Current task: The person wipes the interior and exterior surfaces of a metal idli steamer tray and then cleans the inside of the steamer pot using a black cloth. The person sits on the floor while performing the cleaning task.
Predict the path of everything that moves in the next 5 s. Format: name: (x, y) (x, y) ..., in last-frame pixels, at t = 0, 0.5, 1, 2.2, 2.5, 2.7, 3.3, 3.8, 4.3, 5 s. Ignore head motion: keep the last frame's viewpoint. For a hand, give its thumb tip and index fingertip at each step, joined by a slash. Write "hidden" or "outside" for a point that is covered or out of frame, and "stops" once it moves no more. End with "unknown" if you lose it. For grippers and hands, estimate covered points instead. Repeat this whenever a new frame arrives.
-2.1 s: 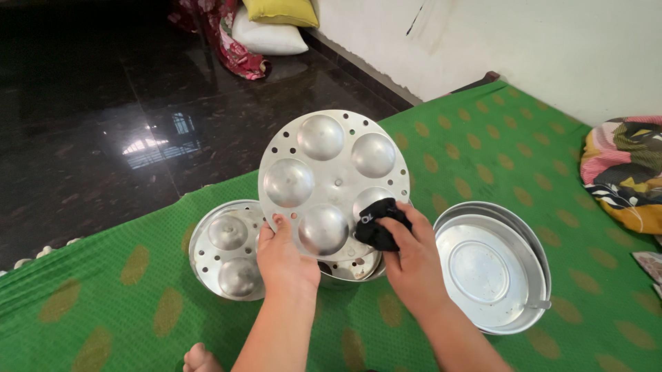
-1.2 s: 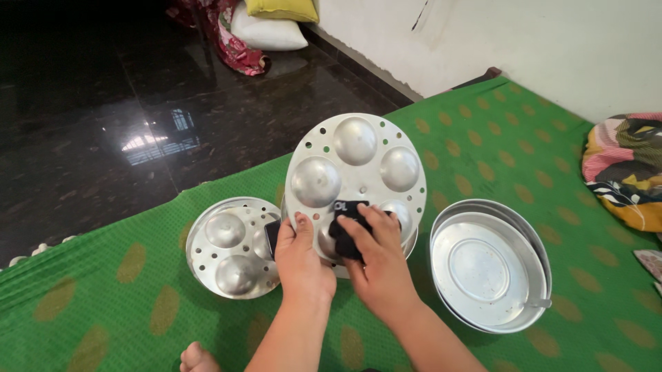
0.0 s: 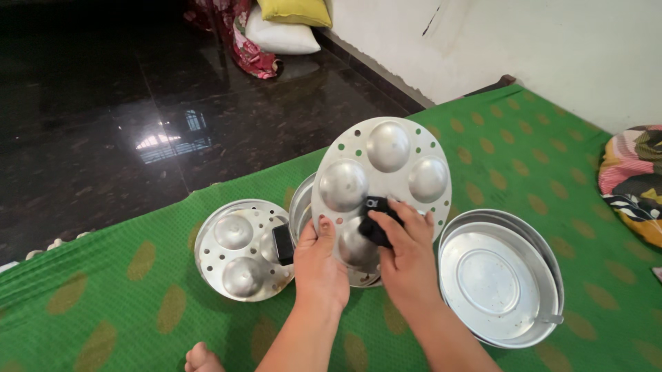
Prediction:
round metal idli tray: (382, 193) (379, 193) (377, 192) (370, 195) (371, 197) (371, 196) (369, 196) (365, 196) (359, 189) (367, 198)
black cloth: (380, 221) (347, 215) (371, 179) (368, 211) (371, 217) (376, 211) (365, 222) (400, 219) (353, 248) (369, 235)
left hand: (324, 221)/(333, 213) (322, 218)/(334, 207) (317, 217)/(328, 207) (309, 220)/(319, 213) (310, 221)/(320, 213) (312, 221)/(321, 214) (306, 222)/(315, 216) (304, 222)/(312, 215) (298, 224)/(309, 217) (307, 220)/(314, 214)
right hand: (385, 249)/(375, 215) (357, 236)/(334, 208) (380, 198)/(365, 168) (380, 235)/(368, 203) (386, 236)/(374, 206) (387, 233)/(380, 200) (377, 243)/(367, 214) (407, 236)/(409, 202) (364, 273)/(356, 236) (381, 260)/(374, 224)

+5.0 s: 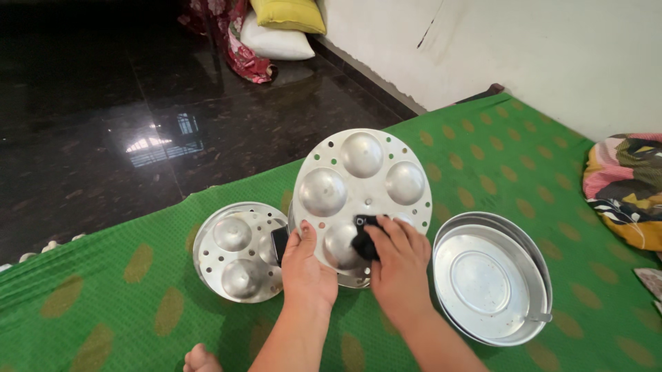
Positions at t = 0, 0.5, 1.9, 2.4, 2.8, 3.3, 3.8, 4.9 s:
round metal idli tray: (364, 202) (355, 191) (405, 208) (375, 216) (373, 209) (343, 216) stops
black cloth: (366, 238) (382, 253) (420, 230) (430, 254) (435, 252) (420, 249) (362, 254) (368, 268)
left hand: (306, 223)/(312, 218) (298, 224)/(304, 215) (355, 236)/(367, 217) (376, 261)/(386, 243) (384, 267)/(316, 191) (304, 245)/(306, 236) (311, 241)/(313, 234) (318, 242)/(313, 237)
right hand: (379, 262)/(371, 227) (398, 276)/(384, 246) (420, 238)/(427, 216) (458, 225)/(427, 219) (426, 238)/(422, 227) (413, 243)/(412, 232) (371, 281)/(375, 230) (360, 282)/(362, 255)

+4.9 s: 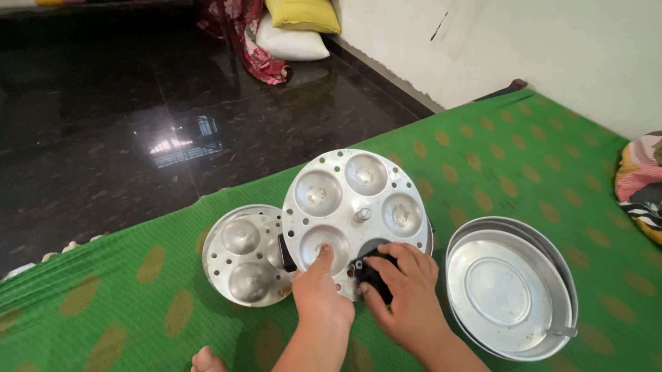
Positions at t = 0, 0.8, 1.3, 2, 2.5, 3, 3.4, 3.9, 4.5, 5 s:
round metal idli tray: (356, 220) (370, 225) stops
black cloth: (374, 275) (423, 233) (399, 244) (361, 267) (361, 284) (368, 265) (376, 259) (362, 274) (344, 262) (335, 249)
left hand: (325, 246)/(321, 241) (336, 245)/(328, 239) (335, 245)/(328, 241) (333, 243)/(331, 233) (331, 243)/(326, 235) (333, 244)/(327, 237) (333, 243)/(329, 236) (332, 241)/(329, 232) (311, 238)/(326, 236) (308, 237)/(331, 231)
right hand: (366, 289)/(369, 261) (420, 244)/(426, 222) (389, 260)/(394, 233) (370, 294)/(357, 261) (373, 304)/(356, 282) (376, 292)/(362, 257) (383, 282)/(371, 247) (376, 296)/(353, 272) (350, 283)/(334, 255) (342, 271)/(330, 250)

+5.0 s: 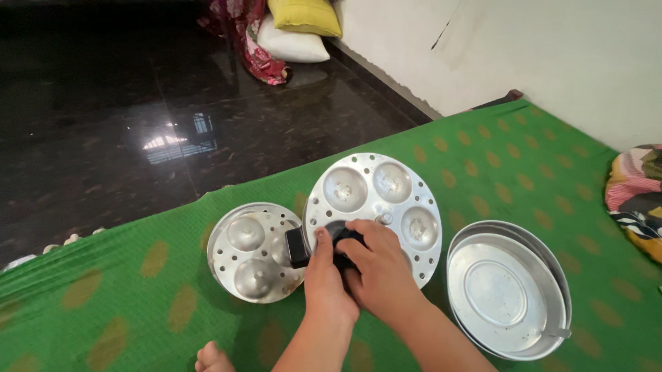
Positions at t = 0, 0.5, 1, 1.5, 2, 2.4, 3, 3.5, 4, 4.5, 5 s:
round metal idli tray: (374, 224) (364, 214) (362, 217) (368, 220) (380, 227) (377, 223) (365, 218) (359, 214) (359, 217) (370, 220) (359, 214)
black cloth: (345, 246) (374, 243) (369, 232) (327, 232) (344, 175) (384, 163) (407, 193) (379, 231) (339, 259) (335, 257) (362, 246)
left hand: (318, 235)/(339, 230) (303, 231)/(326, 225) (304, 236)/(328, 226) (309, 238)/(335, 224) (314, 234)/(337, 234) (309, 233)/(336, 230) (293, 232)/(318, 237) (289, 232)/(316, 241) (290, 236)/(326, 235) (300, 234)/(337, 232) (292, 227)/(324, 218)
right hand: (352, 267)/(342, 247) (387, 270)/(375, 242) (371, 257)/(372, 228) (342, 241)/(326, 219) (357, 188)/(347, 164) (387, 171)/(387, 149) (414, 209)/(409, 183) (390, 253)/(383, 219) (355, 279)/(338, 248) (348, 277)/(329, 254) (377, 271)/(361, 241)

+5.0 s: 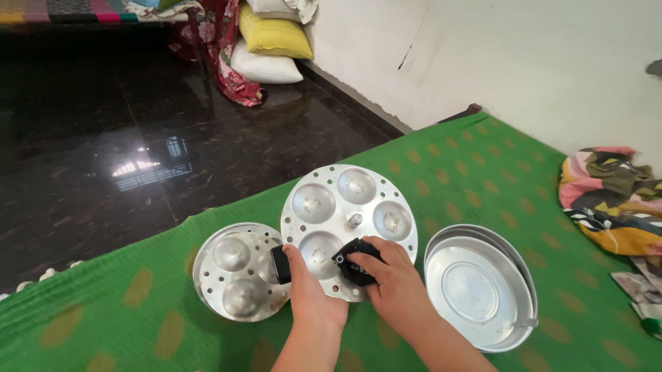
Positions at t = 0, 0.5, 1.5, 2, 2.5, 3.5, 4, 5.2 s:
round metal idli tray: (350, 230) (340, 216) (328, 186) (328, 187) (337, 215) (355, 234) (361, 234) (362, 238)
black cloth: (355, 261) (338, 253) (339, 198) (336, 199) (340, 236) (340, 243) (339, 244) (321, 240)
left hand: (286, 247)/(316, 237) (283, 228)/(309, 222) (278, 192)/(301, 185) (277, 189)/(301, 181) (313, 228)/(317, 223) (322, 250)/(337, 243) stops
right hand: (371, 284)/(354, 257) (346, 284)/(337, 248) (355, 226)/(336, 196) (355, 225)/(336, 198) (351, 258)/(338, 238) (352, 263)/(335, 249) (349, 261)/(336, 253) (332, 250)/(323, 235)

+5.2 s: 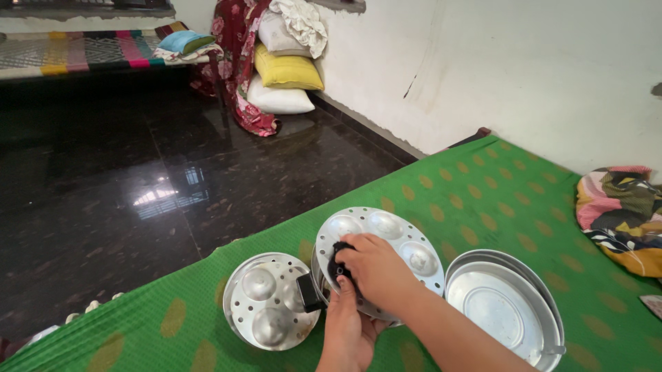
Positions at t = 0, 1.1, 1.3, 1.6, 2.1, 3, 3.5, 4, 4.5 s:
round metal idli tray: (380, 262) (377, 235) (387, 237) (383, 249) (386, 253) (367, 249) (377, 260) (388, 264) (390, 269)
black cloth: (340, 266) (391, 227) (400, 259) (431, 279) (430, 306) (449, 251) (364, 279) (367, 250) (331, 274)
left hand: (340, 280)/(357, 271) (372, 290)/(361, 251) (372, 301)/(368, 253) (371, 306)/(384, 264) (351, 300)/(335, 244) (334, 285)/(328, 265) (341, 291)/(334, 273) (349, 295)/(343, 274) (348, 294)/(343, 274)
right hand: (351, 275)/(342, 261) (388, 244)/(387, 219) (399, 241)/(394, 224) (458, 237)/(414, 242) (432, 274)/(422, 272) (449, 264)/(453, 245) (376, 291)/(360, 274) (373, 261)/(369, 239) (342, 288)/(329, 273)

